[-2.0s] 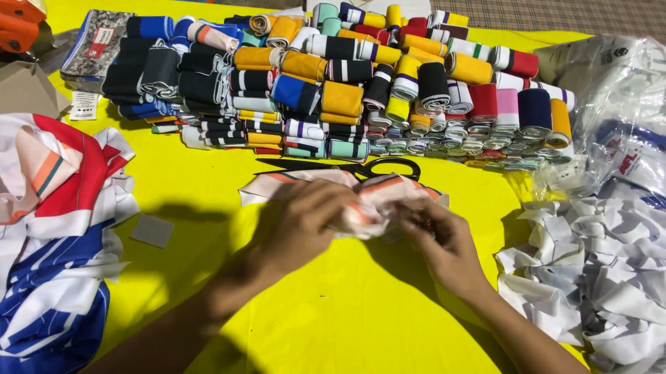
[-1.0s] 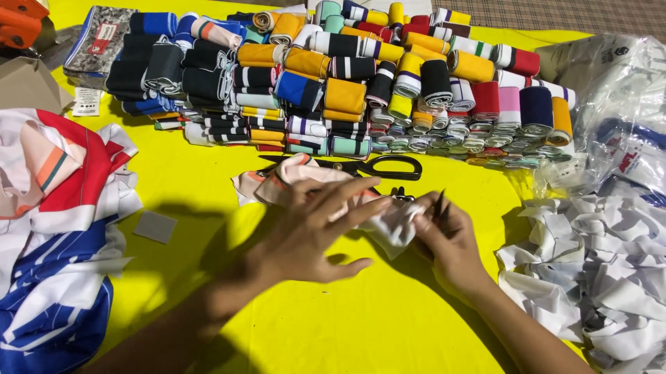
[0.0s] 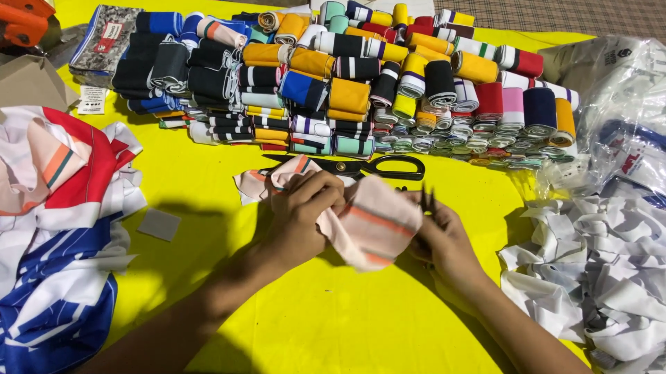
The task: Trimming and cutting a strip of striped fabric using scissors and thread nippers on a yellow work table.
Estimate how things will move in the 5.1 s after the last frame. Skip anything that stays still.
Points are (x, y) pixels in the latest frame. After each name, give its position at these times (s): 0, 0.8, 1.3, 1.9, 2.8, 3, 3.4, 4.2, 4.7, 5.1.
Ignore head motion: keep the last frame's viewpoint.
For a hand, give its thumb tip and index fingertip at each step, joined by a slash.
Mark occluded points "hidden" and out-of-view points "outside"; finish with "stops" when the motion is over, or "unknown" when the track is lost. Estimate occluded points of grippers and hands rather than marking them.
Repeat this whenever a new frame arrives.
pink striped fabric strip: (352, 213) (334, 191) (329, 192) (335, 186) (333, 188) (332, 186) stops
black thread nippers: (428, 206) (466, 206) (442, 228) (449, 218) (440, 223) (436, 225) (432, 218) (394, 231) stops
left hand: (344, 207)/(328, 213) (381, 248)/(386, 192) (375, 239)/(369, 187) (378, 215)/(366, 188) (385, 226)/(385, 193) (382, 221)/(386, 190) (370, 211)/(371, 197) (371, 217)/(367, 197) (376, 225)/(375, 199) (376, 225)/(377, 201)
right hand: (404, 213)/(400, 205) (428, 195)/(431, 179) (406, 222)/(412, 198) (412, 211)/(418, 191) (407, 219)/(408, 196) (403, 217)/(405, 200) (417, 212)/(399, 202) (398, 240)/(381, 215) (396, 237)/(384, 251) (396, 238)/(389, 260)

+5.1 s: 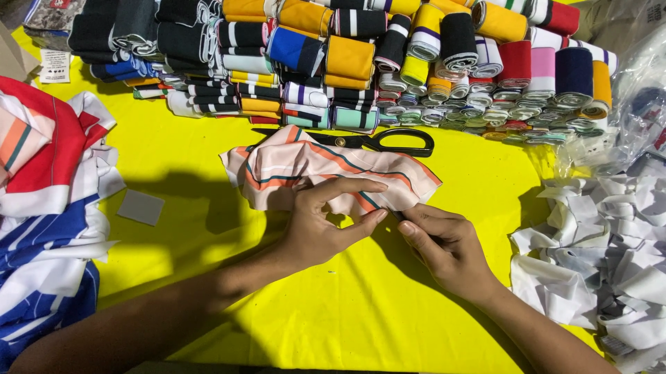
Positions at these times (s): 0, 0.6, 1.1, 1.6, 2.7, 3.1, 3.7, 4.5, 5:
left hand: (384, 212)/(387, 185) (384, 212)/(389, 187) (385, 218)/(392, 190) (387, 224)/(393, 193) (389, 232)/(395, 194) (389, 233)/(396, 195) (390, 234)/(397, 193) (395, 240)/(405, 197) (394, 245)/(406, 202)
right hand: (405, 223)/(397, 247) (403, 223)/(408, 257) (405, 222)/(407, 257) (404, 223)/(413, 262) stops

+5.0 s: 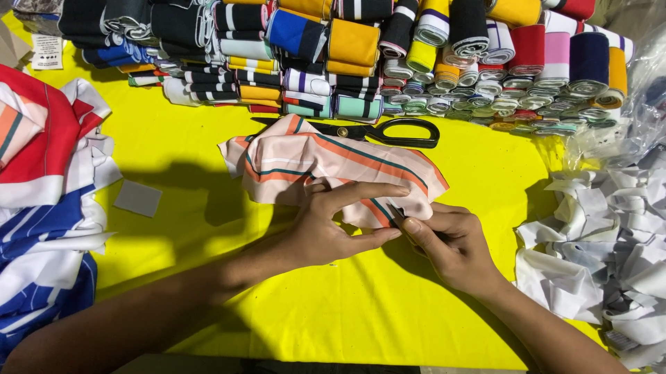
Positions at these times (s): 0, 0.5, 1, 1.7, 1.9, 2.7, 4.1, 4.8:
left hand: (397, 238)/(410, 194) (396, 241)/(410, 197) (395, 223)/(403, 182) (393, 230)/(405, 187) (393, 231)/(405, 188) (395, 235)/(409, 192) (392, 222)/(400, 188) (394, 213)/(403, 187)

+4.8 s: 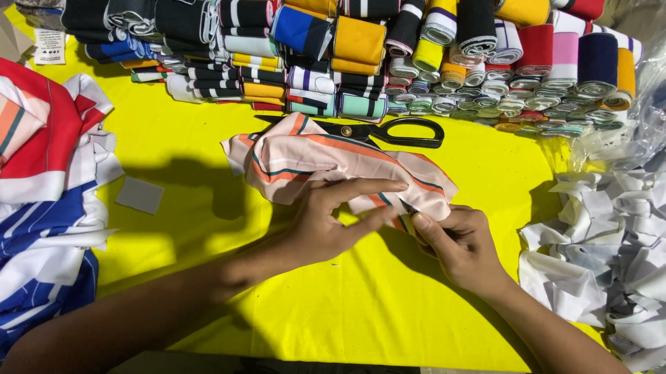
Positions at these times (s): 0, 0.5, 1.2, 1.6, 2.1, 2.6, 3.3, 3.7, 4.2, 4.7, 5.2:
left hand: (398, 213)/(408, 187) (398, 221)/(405, 183) (400, 223)/(407, 180) (404, 227)/(411, 179) (406, 229)/(414, 177) (400, 207)/(400, 157) (392, 227)/(396, 184) (394, 226)/(402, 180) (397, 230)/(405, 178) (401, 231)/(409, 179) (402, 234)/(411, 178)
right hand: (417, 218)/(427, 256) (412, 221)/(421, 255) (412, 221)/(422, 257) (412, 222)/(415, 255) (412, 223)/(415, 256) (416, 219)/(420, 254) (410, 222)/(415, 255) (410, 222)/(414, 255) (411, 222)/(406, 251) stops

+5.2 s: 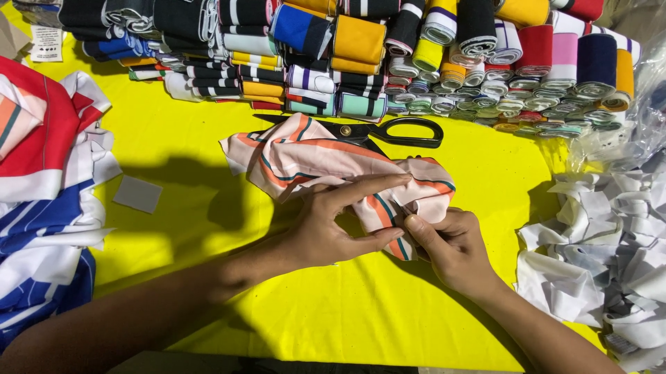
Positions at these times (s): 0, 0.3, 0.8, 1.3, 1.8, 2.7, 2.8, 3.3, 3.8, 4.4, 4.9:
left hand: (401, 234)/(410, 178) (399, 239)/(407, 186) (391, 212)/(406, 182) (402, 226)/(411, 177) (400, 232)/(412, 178) (393, 204)/(400, 165) (393, 207)/(396, 173) (397, 220)/(404, 180) (395, 228)/(402, 183) (393, 230)/(400, 187) (398, 230)/(406, 180)
right hand: (411, 222)/(405, 252) (410, 222)/(406, 253) (409, 218)/(410, 255) (409, 223)/(409, 255) (407, 224)/(411, 259) (414, 218)/(411, 252) (414, 218)/(409, 251) (411, 218)/(411, 251) (410, 217)/(417, 254) (408, 215)/(425, 256) (411, 217)/(412, 251)

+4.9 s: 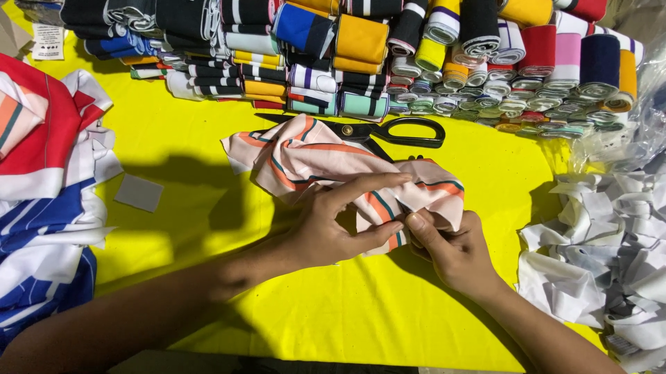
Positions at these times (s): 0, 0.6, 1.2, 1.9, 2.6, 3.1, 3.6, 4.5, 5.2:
pink striped fabric strip: (348, 166) (348, 164) (348, 166) (348, 167) (347, 167) (353, 176) (357, 174) (357, 160) (369, 166)
black thread nippers: (407, 213) (407, 212) (407, 212) (408, 213) (409, 213) (411, 213) (414, 212) (490, 176) (404, 225)
left hand: (399, 229)/(407, 180) (396, 211)/(401, 175) (394, 220)/(399, 181) (397, 224)/(407, 182) (406, 226)/(414, 167) (390, 207)/(388, 148) (383, 192)/(372, 136) (390, 209)/(407, 197) (373, 177)/(379, 146)
right hand: (412, 216)/(413, 251) (413, 215)/(406, 247) (414, 215)/(411, 252) (421, 217)/(416, 252) (415, 216)/(414, 253) (420, 216)/(417, 250) (426, 227)/(407, 229) (459, 171)/(452, 181) (416, 216)/(410, 265)

